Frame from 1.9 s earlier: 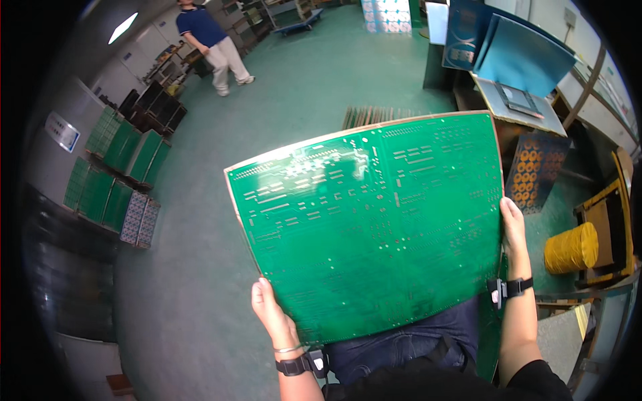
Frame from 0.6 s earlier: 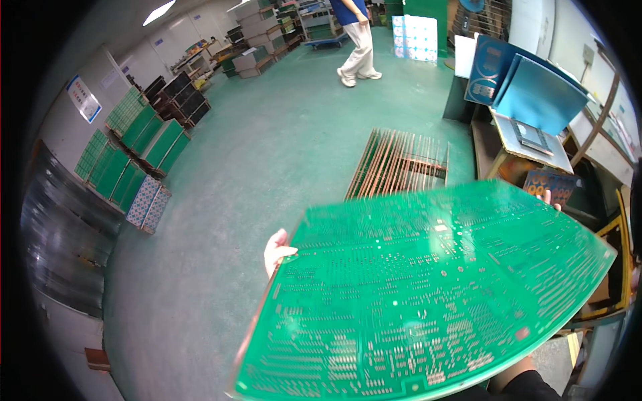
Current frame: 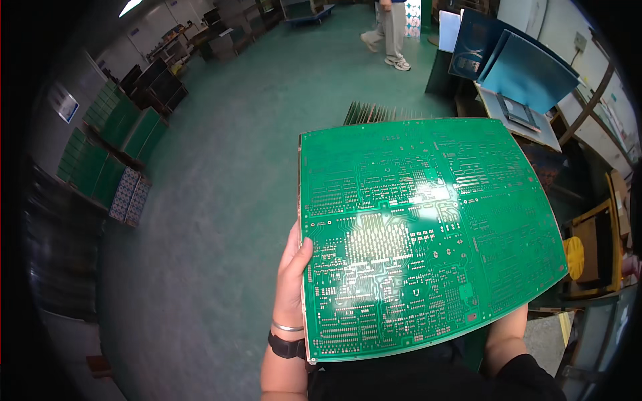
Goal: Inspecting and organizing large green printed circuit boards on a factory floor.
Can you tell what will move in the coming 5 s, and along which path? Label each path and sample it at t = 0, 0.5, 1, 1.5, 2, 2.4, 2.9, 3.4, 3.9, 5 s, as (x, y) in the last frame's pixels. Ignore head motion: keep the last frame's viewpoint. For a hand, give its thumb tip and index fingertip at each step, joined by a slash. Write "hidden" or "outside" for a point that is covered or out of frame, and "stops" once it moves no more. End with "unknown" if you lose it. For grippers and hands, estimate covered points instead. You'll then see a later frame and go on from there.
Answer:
large green printed circuit board: (421, 233) (402, 201) (406, 176) (408, 168) (407, 168) (402, 165) (392, 159) (401, 165) (418, 173) (445, 164)
left hand: (307, 237)/(312, 212) (310, 239)/(299, 207) (320, 258)/(299, 220) (320, 268)/(300, 237) (317, 270)/(297, 240) (316, 269)/(294, 239) (262, 259)/(247, 239) (260, 260)/(252, 240) (278, 254)/(272, 233) (317, 222)/(320, 212)
right hand: (532, 248)/(532, 236) (544, 223)/(538, 210) (536, 227)/(529, 212) (533, 229)/(526, 215) (529, 228)/(521, 214) (528, 228)/(520, 213) (516, 239)/(512, 216) (505, 250)/(504, 220) (505, 243)/(502, 222) (458, 199)/(465, 177)

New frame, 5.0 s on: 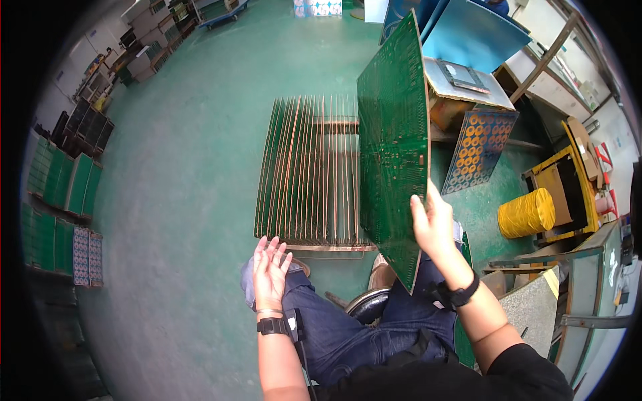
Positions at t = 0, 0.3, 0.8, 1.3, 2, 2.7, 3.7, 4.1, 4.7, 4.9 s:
large green printed circuit board: (393, 155) (385, 168) (372, 163) (370, 169) stops
left hand: (263, 251)/(264, 237) (260, 249)/(265, 236) (262, 250)/(266, 237) (266, 246)/(270, 231) (275, 234)/(278, 222) (309, 217)/(309, 209) (347, 216)/(345, 199) (355, 213)/(351, 193) stops
right hand: (416, 199)/(420, 170) (401, 194)/(404, 168) (375, 175)/(379, 155) (369, 200)/(361, 182) (429, 231)/(423, 217) (421, 233)/(414, 221) (429, 237)/(422, 228) (435, 238)/(427, 228) (568, 134)/(579, 127) (570, 134)/(579, 126)

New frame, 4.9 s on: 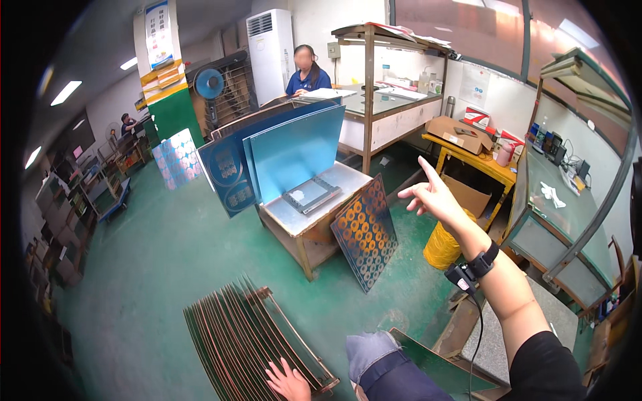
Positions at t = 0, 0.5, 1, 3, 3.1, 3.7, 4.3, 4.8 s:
right hand: (414, 186)/(422, 159) (418, 183)/(428, 157) (432, 169)/(413, 162) (368, 360)/(358, 354) (368, 360)/(358, 355) (368, 361)/(358, 356) (372, 356)/(361, 353) unknown

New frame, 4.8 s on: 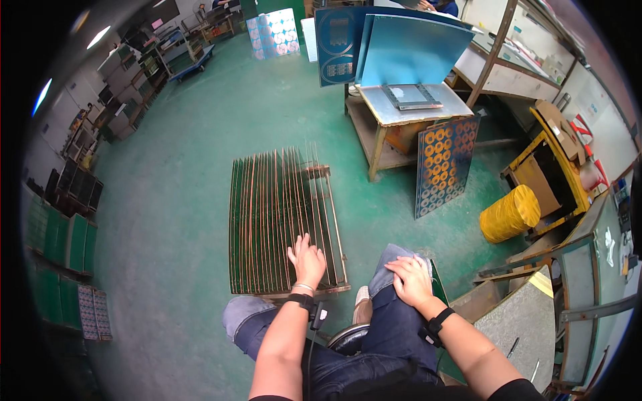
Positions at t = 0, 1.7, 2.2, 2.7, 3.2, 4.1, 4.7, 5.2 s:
large green printed circuit board: (300, 216) (244, 251) (264, 259) (300, 237) (321, 225) (335, 281) (340, 275) (335, 282)
left hand: (318, 252)/(315, 252) (153, 327)/(151, 311) (169, 341)/(177, 325) (164, 324)/(175, 304) (225, 319)/(230, 298) (223, 309)/(233, 305) (219, 313)/(229, 310) (207, 335)/(218, 341)

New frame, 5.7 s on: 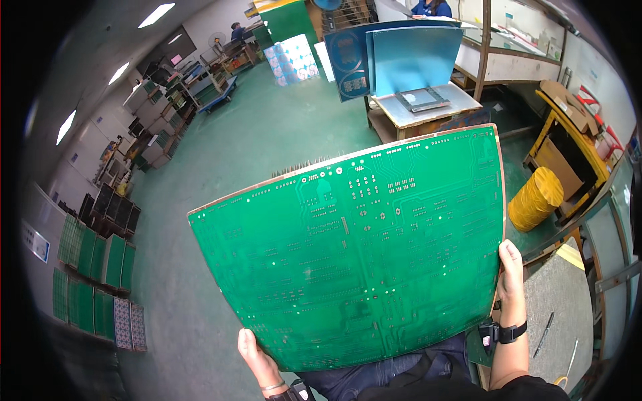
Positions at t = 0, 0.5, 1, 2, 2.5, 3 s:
large green printed circuit board: (361, 256) (355, 269) (344, 245) stops
left hand: (245, 329)/(257, 336) (235, 340)/(235, 327) (224, 325)/(214, 316) (265, 312)/(263, 287) stops
right hand: (501, 242)/(495, 252) (493, 237)/(487, 234) (520, 189)/(515, 178) (517, 216)/(501, 206) (496, 214)/(482, 206) (496, 215)/(483, 207)

